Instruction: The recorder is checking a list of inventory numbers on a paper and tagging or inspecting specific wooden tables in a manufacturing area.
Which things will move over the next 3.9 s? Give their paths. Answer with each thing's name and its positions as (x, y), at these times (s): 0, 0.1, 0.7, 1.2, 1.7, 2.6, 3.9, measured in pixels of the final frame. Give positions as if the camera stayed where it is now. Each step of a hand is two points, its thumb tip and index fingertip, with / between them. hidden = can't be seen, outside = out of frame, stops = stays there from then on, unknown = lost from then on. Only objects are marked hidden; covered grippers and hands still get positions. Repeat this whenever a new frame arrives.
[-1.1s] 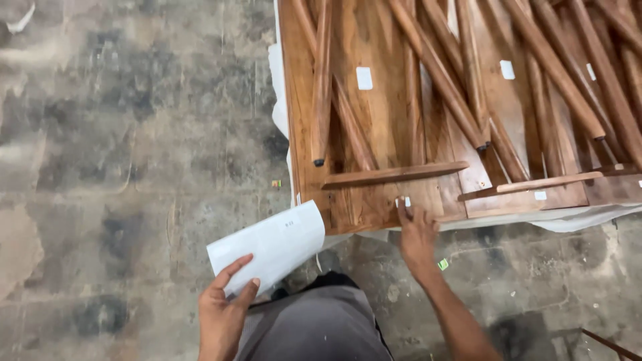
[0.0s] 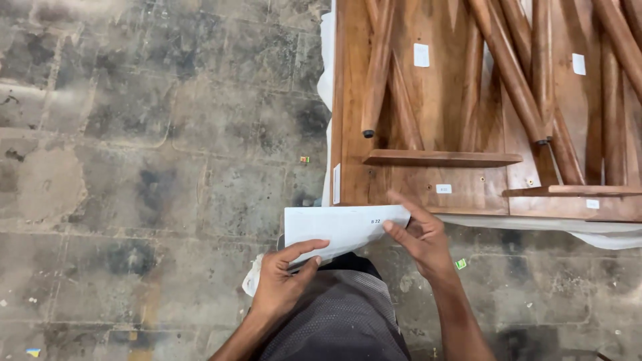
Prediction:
white sticker backing sheet: (341, 229) (347, 230) (393, 227) (403, 223) (404, 223) (403, 228) (401, 228)
small white number label: (376, 222) (383, 224) (427, 220) (439, 218) (439, 217) (458, 178) (459, 165)
left hand: (318, 260)/(324, 242) (324, 259)/(331, 243) (372, 258)/(377, 239) (382, 254)/(389, 237) (386, 253)/(392, 234) stops
right hand: (390, 228)/(396, 193) (393, 229)/(395, 199) (436, 227)/(438, 208) (444, 223)/(445, 203) (440, 220)/(444, 210) (463, 181)/(470, 178) (463, 166)/(465, 165)

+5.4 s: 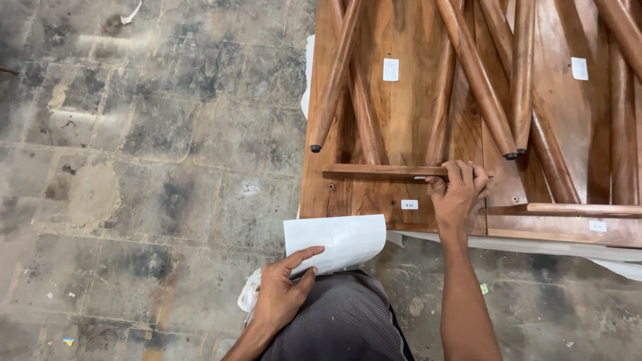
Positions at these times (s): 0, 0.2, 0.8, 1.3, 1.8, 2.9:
white sticker backing sheet: (336, 242) (337, 241) (341, 240) (344, 237) (347, 239) (340, 257)
left hand: (314, 270)/(320, 247) (314, 269)/(320, 247) (318, 266)/(324, 244) (322, 267)/(328, 245) (327, 270)/(331, 246) (326, 289)/(325, 265)
right hand: (427, 180)/(443, 168) (428, 181)/(445, 167) (426, 178)/(444, 166) (428, 178)/(443, 165) (405, 181)/(445, 170) (413, 180)/(445, 167)

